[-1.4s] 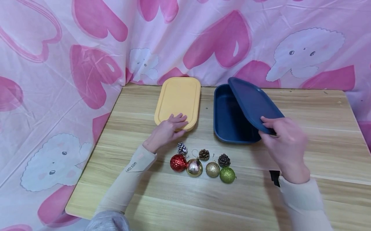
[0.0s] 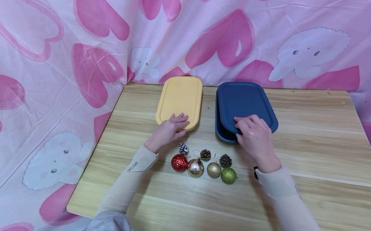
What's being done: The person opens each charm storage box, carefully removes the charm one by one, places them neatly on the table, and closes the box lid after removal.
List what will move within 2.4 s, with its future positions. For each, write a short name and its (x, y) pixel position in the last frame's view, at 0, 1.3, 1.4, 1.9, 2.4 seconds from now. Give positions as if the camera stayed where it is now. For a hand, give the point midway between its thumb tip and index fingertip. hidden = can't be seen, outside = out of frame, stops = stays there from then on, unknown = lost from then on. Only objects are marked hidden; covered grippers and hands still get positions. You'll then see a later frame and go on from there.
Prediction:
dark blue box lid: (247, 107) (242, 111) stops
right hand: (241, 126) (228, 138) stops

